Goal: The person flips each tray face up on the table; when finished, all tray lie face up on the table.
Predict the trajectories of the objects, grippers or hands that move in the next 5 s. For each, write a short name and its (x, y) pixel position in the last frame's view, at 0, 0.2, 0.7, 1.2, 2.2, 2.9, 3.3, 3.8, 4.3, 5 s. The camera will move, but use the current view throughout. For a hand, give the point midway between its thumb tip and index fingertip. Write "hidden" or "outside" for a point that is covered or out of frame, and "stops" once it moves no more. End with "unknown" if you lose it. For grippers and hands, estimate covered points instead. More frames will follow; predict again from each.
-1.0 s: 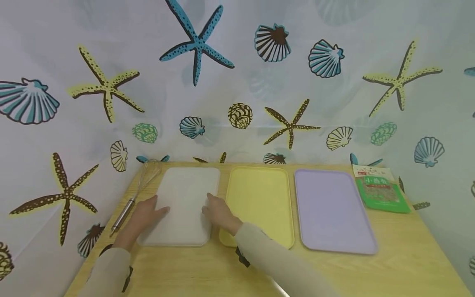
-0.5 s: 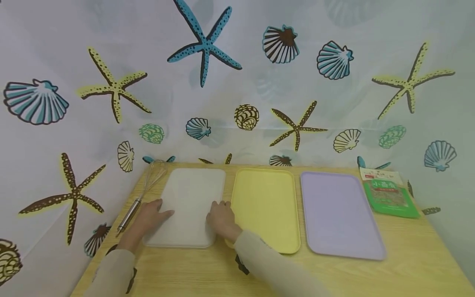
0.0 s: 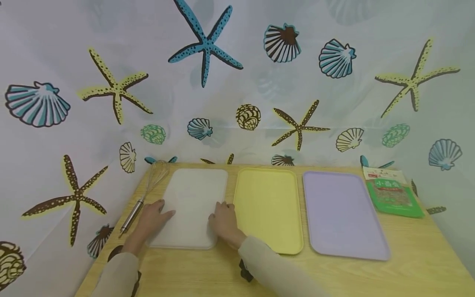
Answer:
white plastic tray: (191, 207) (191, 208) (191, 206) (193, 205) (196, 202) (194, 198) (192, 197) (190, 198) (191, 203) (190, 202)
left hand: (164, 200) (164, 200) (163, 201) (165, 204) (173, 224) (173, 226) (175, 228) (180, 222) (175, 212) (167, 207)
right hand: (206, 206) (207, 201) (207, 198) (210, 191) (208, 186) (201, 178) (192, 173) (184, 170) (178, 171) (194, 170)

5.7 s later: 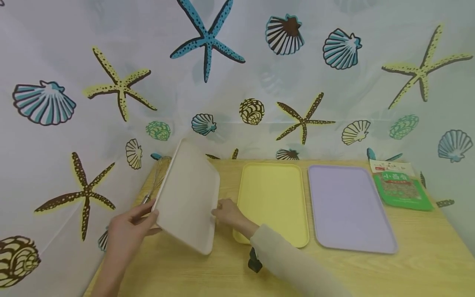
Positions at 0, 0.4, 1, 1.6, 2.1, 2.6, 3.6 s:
white plastic tray: (189, 197) (186, 199) (185, 201) (189, 209) (193, 206) stops
left hand: (154, 199) (146, 201) (140, 196) (150, 187) (158, 190) (158, 190) (161, 195)
right hand: (205, 206) (203, 205) (209, 201) (213, 202) (219, 196) stops

